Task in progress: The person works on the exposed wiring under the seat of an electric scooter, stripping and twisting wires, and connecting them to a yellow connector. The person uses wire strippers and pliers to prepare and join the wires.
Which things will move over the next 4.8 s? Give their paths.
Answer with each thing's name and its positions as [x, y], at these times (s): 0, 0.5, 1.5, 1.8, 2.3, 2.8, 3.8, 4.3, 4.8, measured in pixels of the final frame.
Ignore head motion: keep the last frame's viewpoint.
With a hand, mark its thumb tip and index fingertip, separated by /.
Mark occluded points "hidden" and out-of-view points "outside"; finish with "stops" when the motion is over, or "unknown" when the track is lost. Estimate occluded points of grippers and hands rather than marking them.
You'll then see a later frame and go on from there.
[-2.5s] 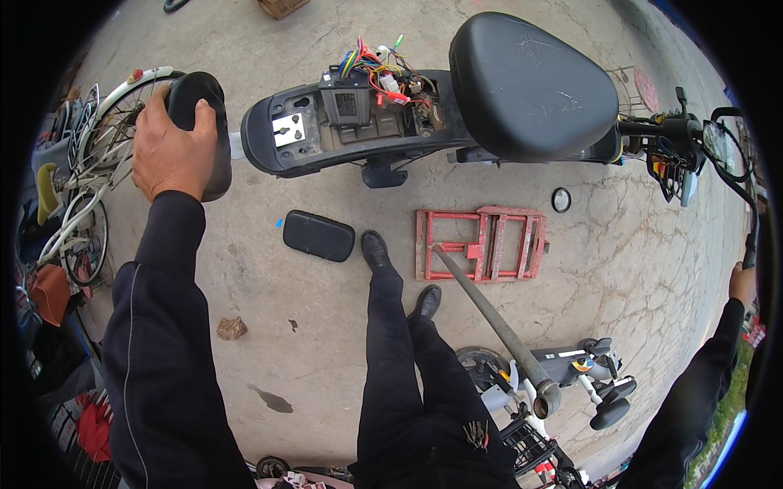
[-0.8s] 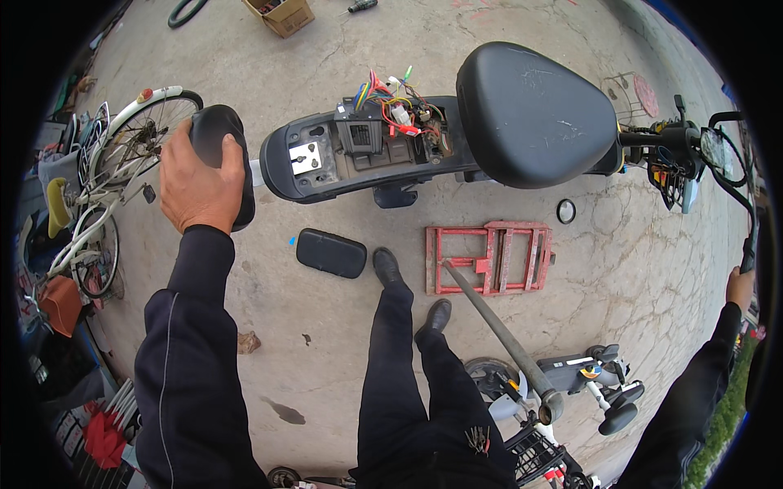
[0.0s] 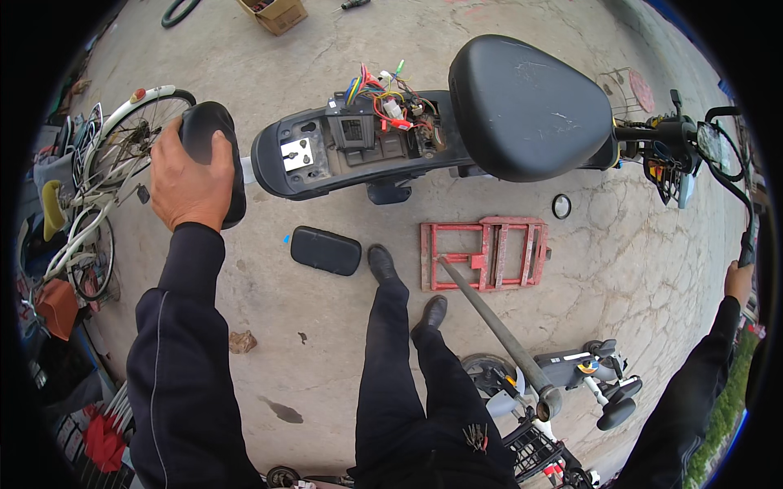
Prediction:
left hand: [215, 134]/[179, 119] [214, 133]/[179, 118] [213, 133]/[178, 117] [212, 133]/[177, 117] [215, 133]/[178, 116] [254, 140]/[217, 110] unknown
right hand: [738, 261]/[746, 267] [739, 260]/[748, 266] [739, 260]/[748, 266] [739, 261]/[748, 267] [739, 259]/[748, 263] [703, 307]/[716, 300] [196, 169]/[242, 161] [217, 163]/[242, 180] [225, 149]/[240, 180]

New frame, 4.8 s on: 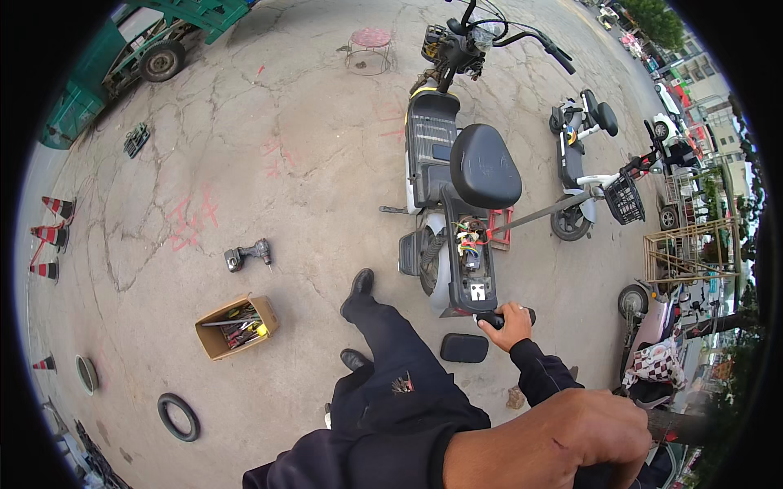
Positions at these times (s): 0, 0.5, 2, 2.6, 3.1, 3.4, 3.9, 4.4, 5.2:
left hand: outside [494, 222]/[500, 228] [456, 220]/[471, 213] [452, 218]/[461, 211] [448, 226]/[456, 224] [449, 228]/[459, 226] [448, 230]/[459, 231] [448, 236]/[454, 236] [456, 204]/[456, 205]
right hand: [482, 324]/[499, 316] [475, 318]/[488, 322] [467, 296]/[474, 305] [471, 273]/[487, 277] [481, 272]/[497, 281] [481, 279]/[502, 282] [455, 227]/[459, 226] [457, 240]/[457, 245] [458, 243]/[470, 245]

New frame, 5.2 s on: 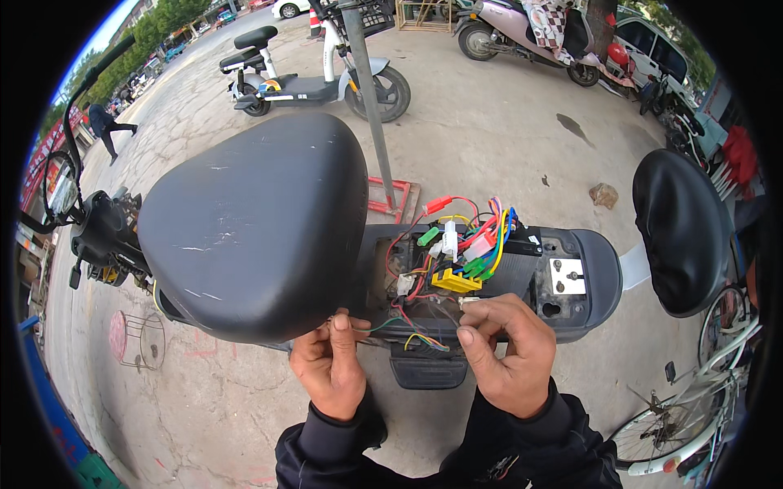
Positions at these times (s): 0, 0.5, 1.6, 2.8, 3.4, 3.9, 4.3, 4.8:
thin wire bundle with small black plug: [389, 325] [398, 344] [395, 341] [397, 318] [410, 312] [406, 320] stops
left hand: [341, 317]/[342, 313] [381, 357]/[372, 358] [364, 360]/[363, 353] [364, 318]/[360, 305] [365, 305]/[366, 295] [378, 326]/[377, 315] [379, 332]/[382, 316] [363, 338]/[377, 307]
right hand: [457, 334]/[469, 303] [437, 364]/[445, 349] [454, 369]/[469, 343] [463, 337]/[465, 324] [472, 313]/[469, 307] stops

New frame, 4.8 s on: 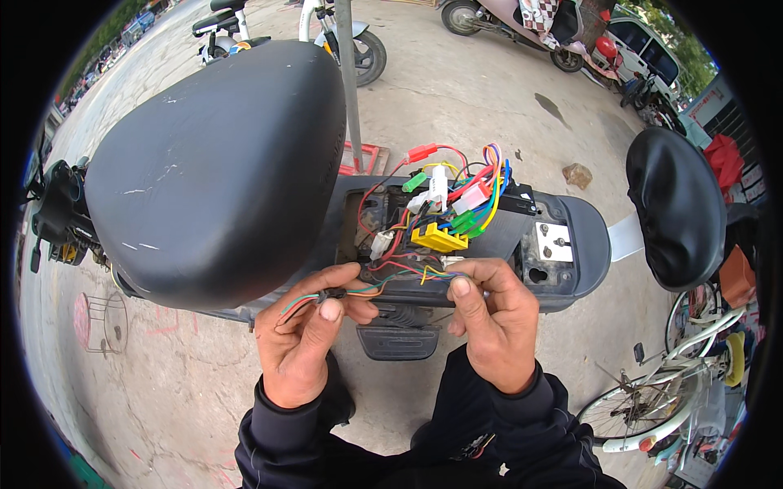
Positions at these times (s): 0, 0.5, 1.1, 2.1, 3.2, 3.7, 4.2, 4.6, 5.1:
thin wire bundle with small black plug: [389, 282] [377, 279] [380, 290] [417, 332] [402, 314] [382, 294] [406, 331] [413, 325] [428, 325]
left hand: [335, 302]/[350, 267] [290, 286]/[301, 252] [286, 314]/[294, 276] [409, 360]/[418, 343] [370, 351]/[356, 344] [358, 341]/[349, 325] [387, 359]/[379, 348] [426, 356]/[431, 348] [428, 359]/[434, 346]
right hand: [456, 281]/[450, 273] [453, 289]/[448, 282] [450, 310]/[447, 296] [425, 390]/[440, 349] [423, 363]/[436, 349] [382, 357]/[390, 350] [414, 382]/[432, 364] [477, 352]/[488, 345] [450, 350]/[466, 342]

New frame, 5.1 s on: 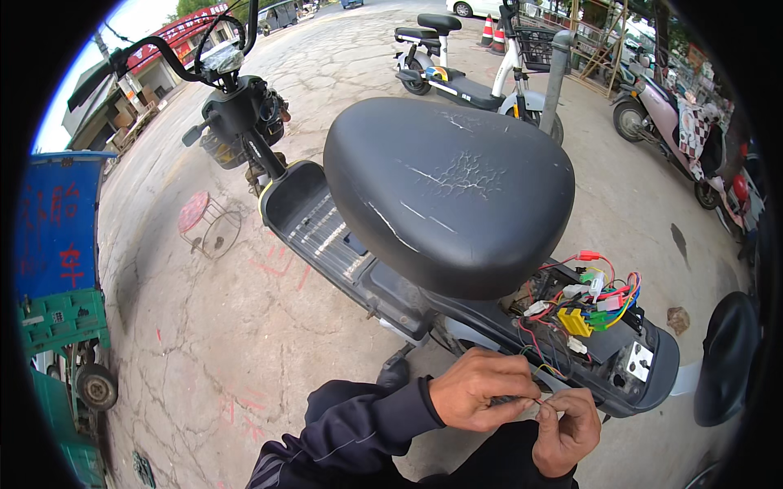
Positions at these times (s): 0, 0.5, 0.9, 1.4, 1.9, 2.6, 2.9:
thin wire bundle with small black plug: [536, 379] [534, 376] [523, 368] [541, 339] hidden hidden hidden
left hand: [523, 403]/[534, 395] [523, 400]/[530, 394] [516, 392]/[520, 386] [528, 379]/[518, 370] [491, 317]/[488, 301] [480, 267]/[481, 261] [492, 253]/[499, 239]
right hand: [538, 405]/[552, 404] [536, 407]/[549, 408] [545, 419]/[564, 419] [545, 441]/[553, 451] [454, 475]/[455, 482] outside outside

